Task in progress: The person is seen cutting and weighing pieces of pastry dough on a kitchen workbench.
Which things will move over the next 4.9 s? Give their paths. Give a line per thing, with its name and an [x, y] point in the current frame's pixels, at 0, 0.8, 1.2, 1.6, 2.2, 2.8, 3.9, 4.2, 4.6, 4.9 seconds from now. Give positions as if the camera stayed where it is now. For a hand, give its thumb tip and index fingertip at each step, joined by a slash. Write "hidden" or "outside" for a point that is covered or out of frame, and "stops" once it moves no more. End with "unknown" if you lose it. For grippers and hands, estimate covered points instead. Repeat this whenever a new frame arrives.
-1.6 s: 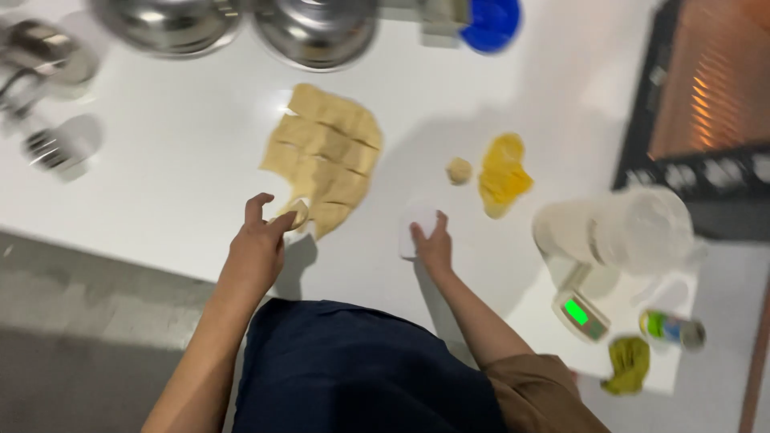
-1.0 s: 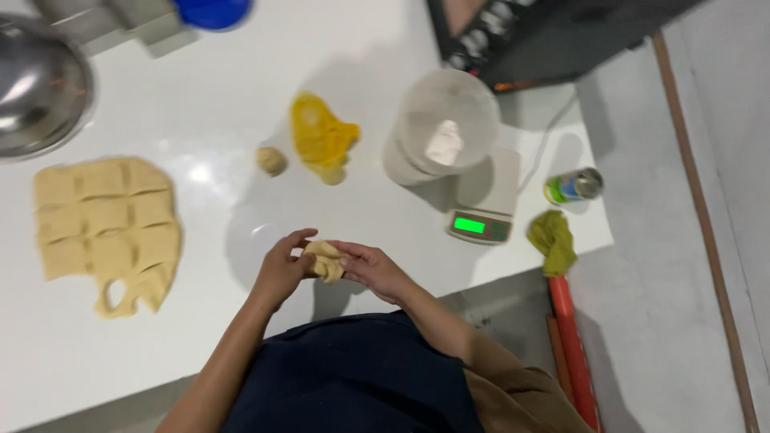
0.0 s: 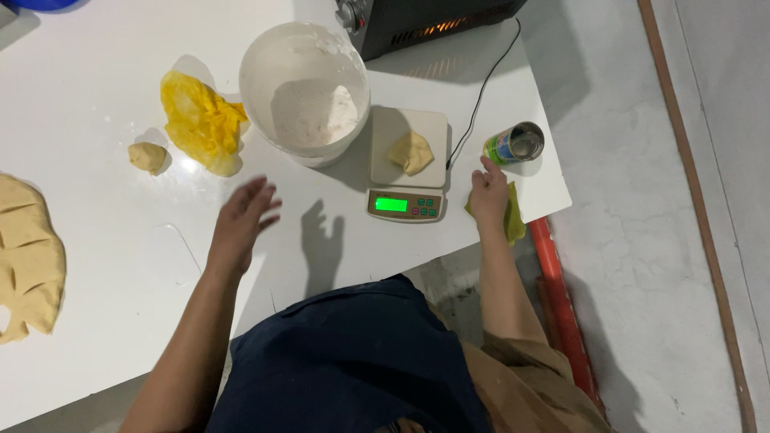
dough portion: [410, 153] [405, 152] [297, 245] [148, 289] [104, 302] [96, 304] [17, 331] [87, 305] [343, 200] [411, 160]
white plastic dough scraper: [168, 255] [168, 255] [168, 255] [171, 261] [176, 271] [84, 279] [155, 245] [95, 254] [154, 236] [158, 232]
left hand: [265, 195]/[263, 181] [273, 146]/[259, 129] [289, 248]/[271, 209] [141, 292]/[139, 277] [102, 316]/[78, 303] [89, 312]/[71, 298] [17, 337]/[18, 324] [70, 314]/[78, 282] [177, 271]/[168, 245] [179, 250]/[128, 233]
right hand: [476, 173]/[482, 160] [403, 157]/[425, 140] [307, 235]/[305, 221] [208, 272]/[191, 246] [175, 279]/[129, 255] [69, 293]/[74, 285] [153, 249]/[172, 226] [117, 254]/[121, 255] [345, 196]/[352, 190] [424, 155]/[420, 147]

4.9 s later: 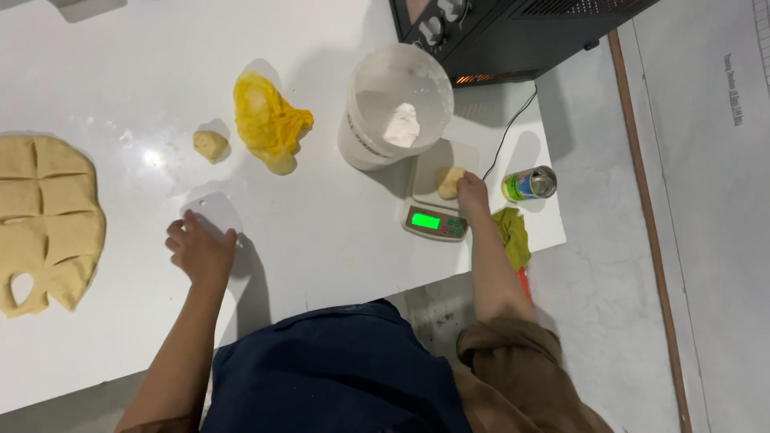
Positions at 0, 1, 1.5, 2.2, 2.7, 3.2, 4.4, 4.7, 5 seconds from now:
dough portion: [450, 182] [453, 181] [431, 193] [400, 234] [463, 175] stops
white plastic dough scraper: [215, 216] [255, 235] [262, 229] stops
small dough scrap: hidden hidden [225, 236] [225, 236] [214, 236] [206, 236] [203, 241] [227, 240] [260, 231]
left hand: [235, 236]/[188, 213] [234, 228]/[228, 226] [310, 222]/[306, 207] [380, 239]/[375, 233] [238, 221]/[237, 218] [214, 237]/[190, 236] [196, 248]/[186, 242] [224, 235]/[214, 236] [242, 237]/[228, 219]
right hand: [462, 179]/[457, 172] [477, 184]/[479, 174] [434, 194]/[434, 182] [392, 242]/[391, 229] [447, 181]/[453, 167] [462, 180]/[494, 142] [472, 177]/[478, 167] [419, 217]/[414, 210] [353, 255]/[342, 251]

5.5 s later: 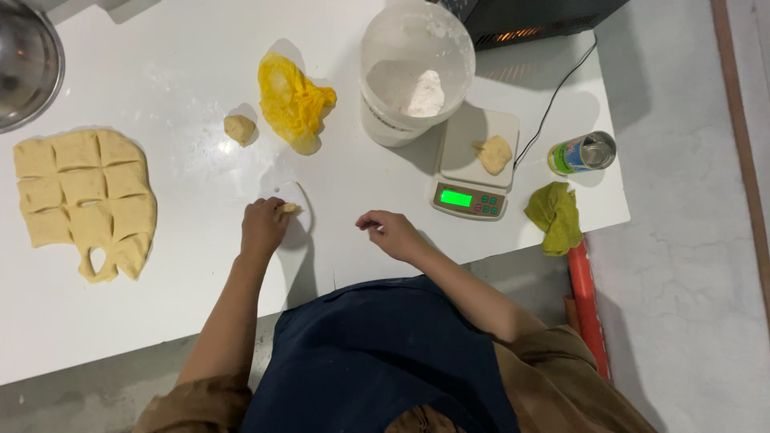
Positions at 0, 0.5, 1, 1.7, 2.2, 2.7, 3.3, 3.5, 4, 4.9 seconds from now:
white plastic dough scraper: [290, 207] hidden hidden [338, 247] stops
small dough scrap: [288, 208] [327, 215] [337, 224] [276, 213] [258, 210] [259, 211] [259, 211] [259, 211] [343, 204] [276, 214]
left hand: [284, 216]/[283, 204] [328, 218]/[333, 215] [337, 223]/[341, 227] [286, 216]/[280, 212] [259, 212]/[250, 206] [246, 202]/[228, 200] [248, 209]/[233, 205] [262, 211]/[249, 208] [330, 195]/[342, 194] [285, 217]/[282, 213]
right hand: [371, 229]/[360, 225] [351, 227]/[349, 206] [347, 235]/[342, 211] [459, 168]/[463, 160] [500, 168]/[497, 153] [546, 168]/[541, 159] [527, 160]/[523, 152] [511, 154]/[511, 142] [375, 208]/[368, 193] [488, 157]/[496, 153]

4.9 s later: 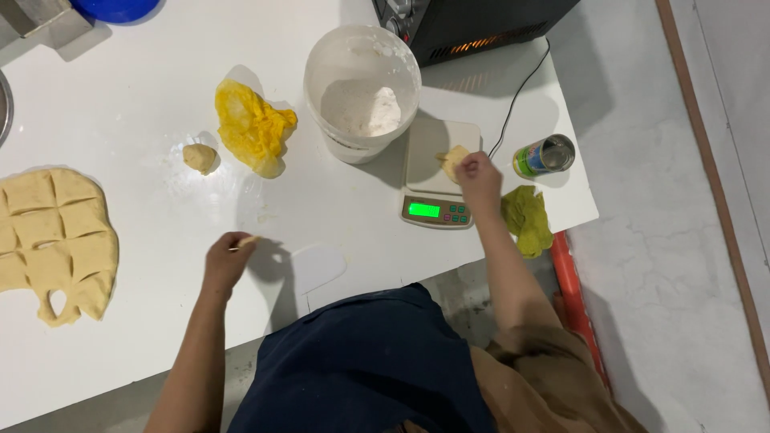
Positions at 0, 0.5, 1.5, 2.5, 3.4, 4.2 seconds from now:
small dough scrap: [245, 242] [212, 244] stops
translucent flour container: [362, 93] [362, 93] [362, 93] [359, 101] [349, 123] [349, 123]
left hand: [256, 243]/[253, 240] [222, 251]/[202, 242] [207, 246]/[172, 227] [327, 134]/[301, 114] [251, 196]/[254, 189] [176, 265]/[183, 260]
right hand: [453, 167]/[461, 164] [485, 170]/[475, 163] [493, 166]/[485, 158] [485, 167]/[492, 153] [458, 169]/[455, 159] [461, 150]/[455, 143]

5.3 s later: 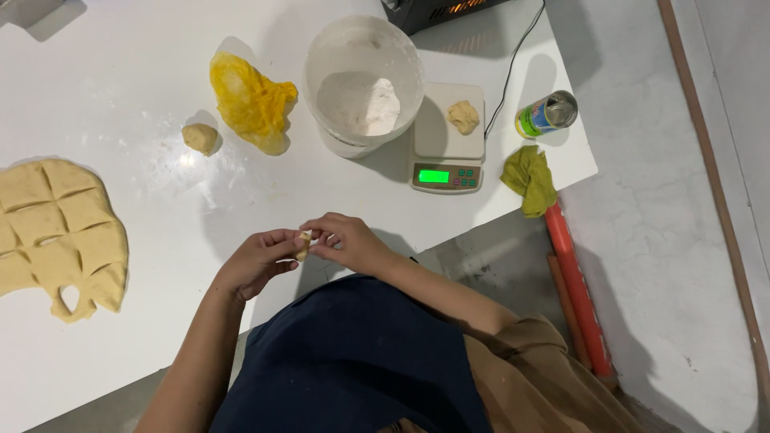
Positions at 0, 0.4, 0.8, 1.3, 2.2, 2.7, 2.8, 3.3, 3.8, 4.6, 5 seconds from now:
small dough scrap: [303, 245] [308, 255] [276, 236] [220, 239] [223, 237] [224, 236] [224, 237] [223, 242] [312, 221] [375, 216] [292, 220]
left hand: [298, 239]/[305, 240] [311, 245]/[315, 252] [277, 232]/[283, 233] [241, 242]/[216, 238] [230, 229]/[196, 212] [234, 233]/[210, 216] [236, 237]/[223, 222] [237, 236]/[224, 227] [300, 215]/[297, 206] [371, 217]/[372, 219] [303, 223]/[294, 216]
right hand: [311, 250]/[302, 232] [324, 249]/[321, 242] [406, 177]/[401, 174] [467, 142]/[470, 111] [520, 122]/[524, 100] [506, 121]/[509, 99] [498, 122]/[502, 100] [456, 121]/[456, 107] [452, 146]/[458, 112] [385, 219]/[377, 211] [442, 140]/[450, 112]

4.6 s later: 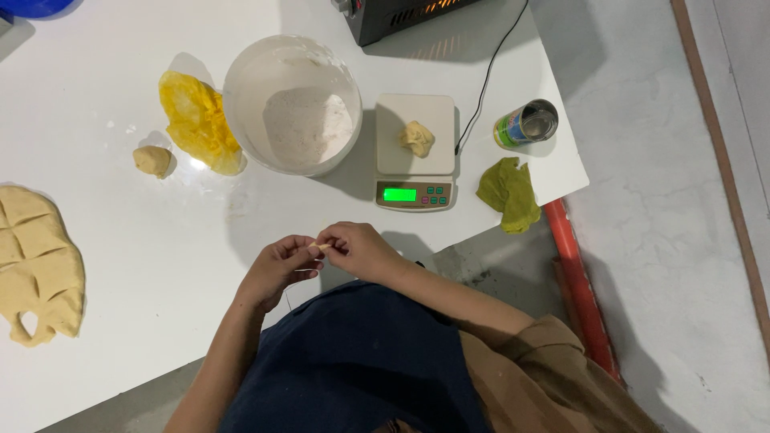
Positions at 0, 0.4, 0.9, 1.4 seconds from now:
dough portion: [417, 138] [409, 141] [354, 204] [60, 175]
small dough scrap: [318, 247] [244, 244] [194, 247] hidden
left hand: [313, 248]/[320, 247] [254, 248]/[248, 240] [197, 252]/[183, 245] [77, 321]/[83, 321]
right hand: [325, 251]/[319, 242] [399, 160]/[405, 131] [360, 203]/[359, 183] [121, 191]/[81, 165]

